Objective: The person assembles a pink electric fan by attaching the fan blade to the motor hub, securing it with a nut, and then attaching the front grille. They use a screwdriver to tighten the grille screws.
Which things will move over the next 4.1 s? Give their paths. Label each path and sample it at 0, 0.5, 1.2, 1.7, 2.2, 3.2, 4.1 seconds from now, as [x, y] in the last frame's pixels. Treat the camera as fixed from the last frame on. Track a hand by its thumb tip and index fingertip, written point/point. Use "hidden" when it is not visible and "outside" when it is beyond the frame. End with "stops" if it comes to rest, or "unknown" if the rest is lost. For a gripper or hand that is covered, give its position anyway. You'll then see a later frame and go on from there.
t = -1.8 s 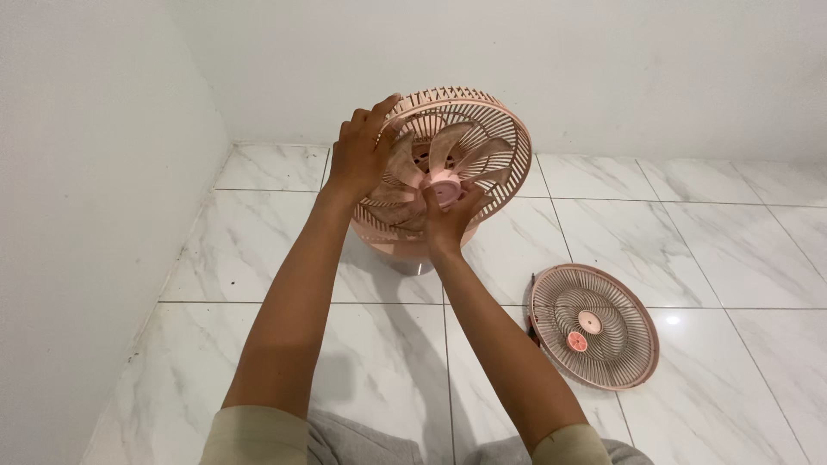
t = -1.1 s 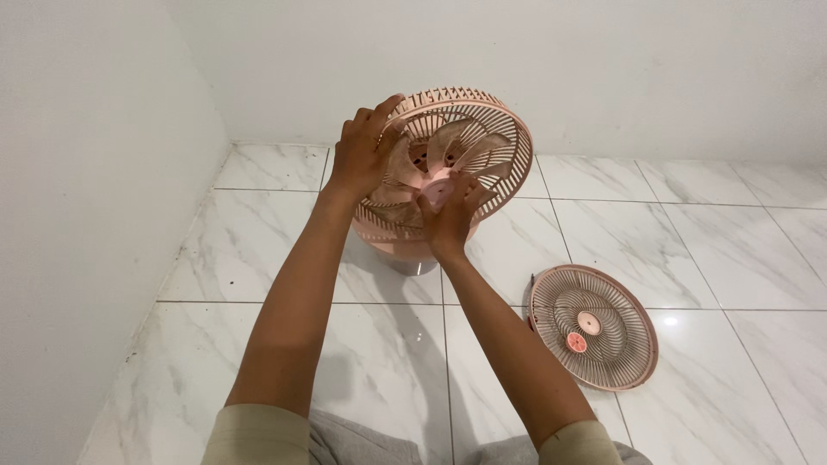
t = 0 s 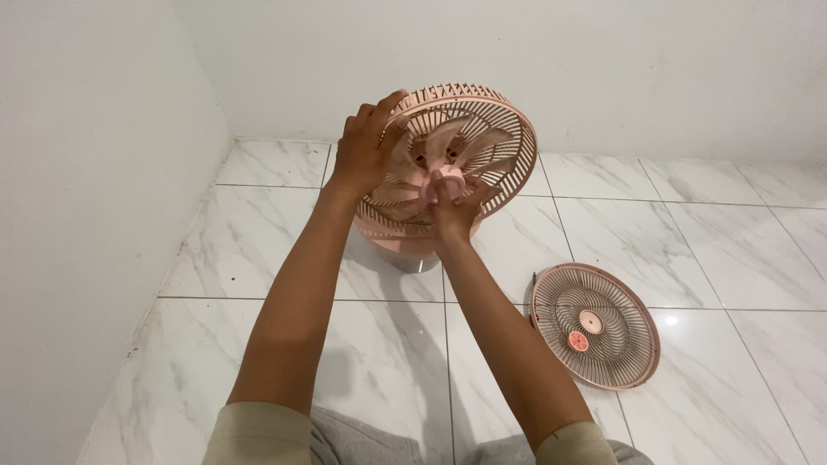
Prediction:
left hand: [406, 119]/[402, 94] [404, 122]/[402, 95] [403, 120]/[401, 93] [409, 120]/[403, 93] [423, 109]/[401, 104] [425, 106]/[401, 105] [426, 103]/[404, 102]
right hand: [435, 175]/[465, 179] [419, 182]/[462, 165] [419, 188]/[452, 165] [421, 196]/[452, 158] [444, 171]/[461, 183] [417, 183]/[454, 166] [451, 170]/[467, 184]

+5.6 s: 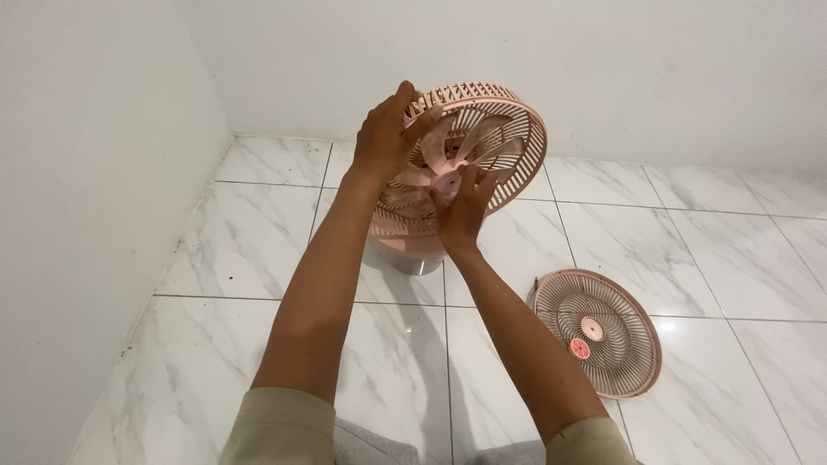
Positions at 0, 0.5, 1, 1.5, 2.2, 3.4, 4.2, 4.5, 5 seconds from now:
right hand: [431, 189]/[460, 163] [469, 172]/[469, 188] [447, 166]/[477, 175] [432, 180]/[472, 167] [436, 184]/[478, 167] [432, 178]/[468, 158] [429, 189]/[451, 159] [441, 186]/[482, 166] [462, 157]/[467, 174]

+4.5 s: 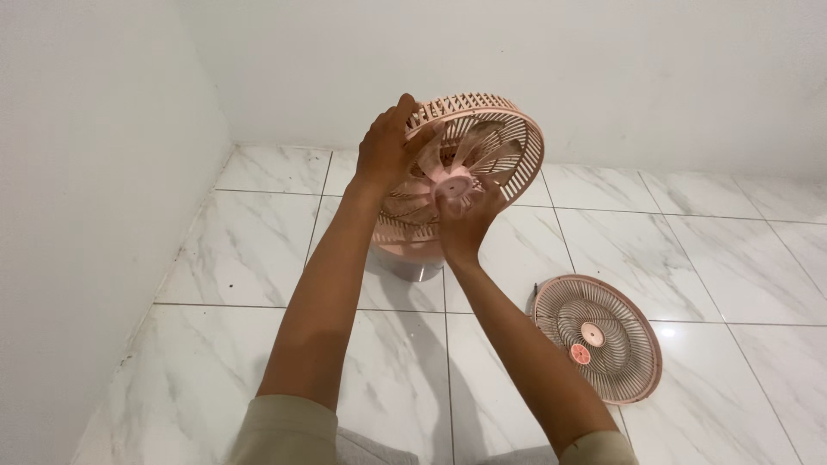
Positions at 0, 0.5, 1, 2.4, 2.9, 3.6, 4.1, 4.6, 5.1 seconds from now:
left hand: [443, 124]/[415, 117] [447, 122]/[422, 114] [443, 122]/[418, 115] [444, 124]/[418, 114] [444, 123]/[418, 117] [441, 122]/[414, 118] [430, 119]/[409, 116] [419, 104]/[407, 94] [407, 124]/[394, 92]
right hand: [441, 193]/[481, 174] [461, 165]/[466, 182] [435, 181]/[475, 168] [452, 173]/[474, 182] [430, 189]/[466, 164] [436, 208]/[449, 175] [548, 159]/[544, 152] [537, 169]/[535, 169] [522, 183]/[545, 158]

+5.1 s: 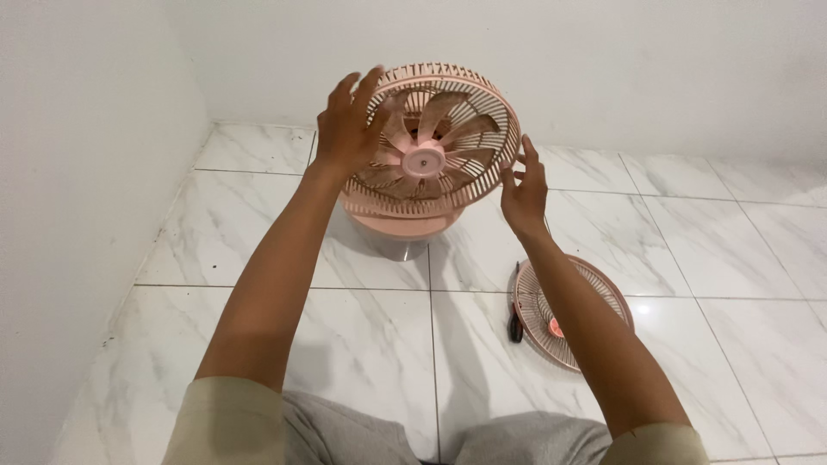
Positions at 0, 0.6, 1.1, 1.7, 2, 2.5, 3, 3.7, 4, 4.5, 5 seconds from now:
pink electric fan body with rear grille: [428, 142] [420, 172] stops
small round pink blade nut: [556, 328] [556, 328] [556, 328] [556, 328] [556, 328] [560, 353] [568, 345] [547, 331] [518, 327] [469, 330] [451, 324]
left hand: [390, 102]/[377, 69] [404, 241]/[400, 197] [453, 282]/[454, 242] [515, 343]/[521, 311] [531, 360]/[534, 330] [542, 359]/[534, 357] [548, 349]/[545, 345] [524, 327]/[521, 322] [499, 323]/[498, 309] [451, 322]/[457, 312] [439, 326]/[440, 324]
right hand: [504, 162]/[526, 137] [480, 233]/[502, 186] [499, 278]/[526, 232] [574, 338]/[607, 315] [576, 353]/[600, 341] [558, 362]/[558, 359] [570, 351]/[561, 345] [545, 340]/[546, 318] [525, 328]/[519, 311] [477, 336]/[473, 309] [463, 327]/[456, 331]

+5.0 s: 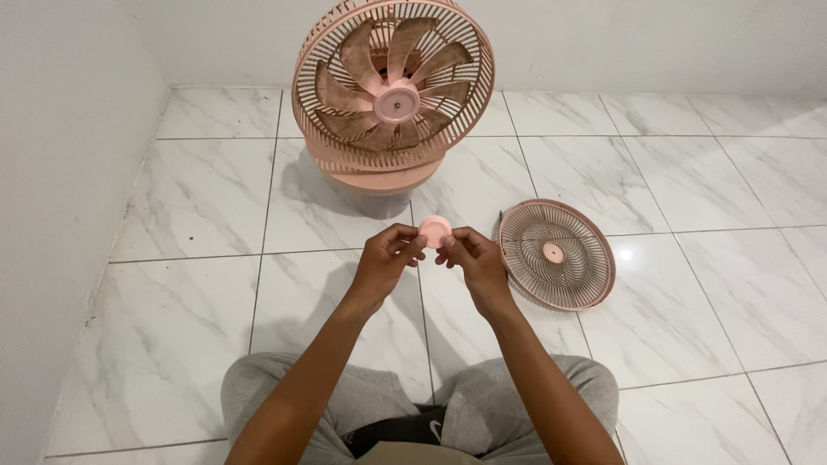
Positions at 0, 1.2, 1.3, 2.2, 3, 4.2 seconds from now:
pink electric fan body with rear grille: [393, 81] [393, 81] [393, 81] [409, 92] [418, 89] [417, 90]
small round pink blade nut: [434, 231] [423, 155] [422, 151] [408, 119] [411, 113] [410, 112]
left hand: [423, 239]/[424, 240] [412, 171]/[410, 159] [412, 168]/[409, 159] [395, 75]/[373, 7] [358, 73]/[377, 7] [354, 70]/[374, 7]
right hand: [446, 239]/[439, 245] [414, 160]/[431, 155] [410, 152]/[429, 147] [395, 121]/[420, 119] [396, 115]/[421, 103] [399, 121]/[413, 103]

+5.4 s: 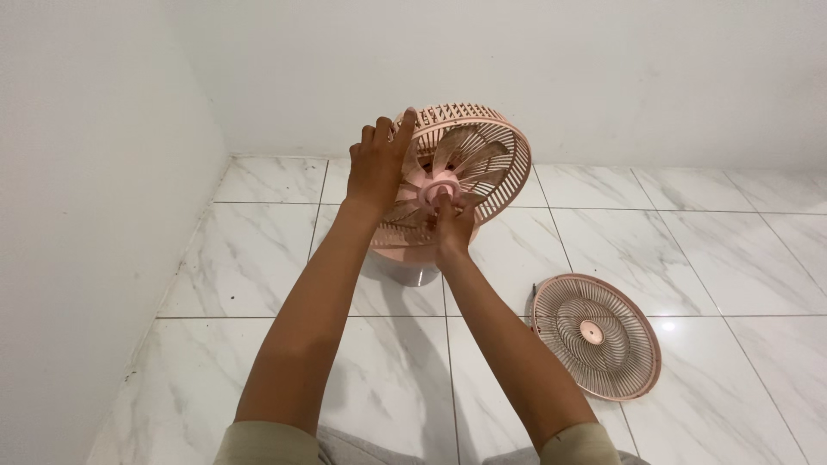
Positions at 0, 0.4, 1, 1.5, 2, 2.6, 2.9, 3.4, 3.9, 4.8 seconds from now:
right hand: [441, 191]/[450, 199] [430, 203]/[447, 187] [434, 193]/[450, 194] [439, 195]/[443, 185] [438, 194]/[451, 195] [438, 191]/[455, 196] [436, 192]/[449, 195] [426, 199]/[446, 190] [425, 204]/[445, 192] [422, 207]/[440, 196]

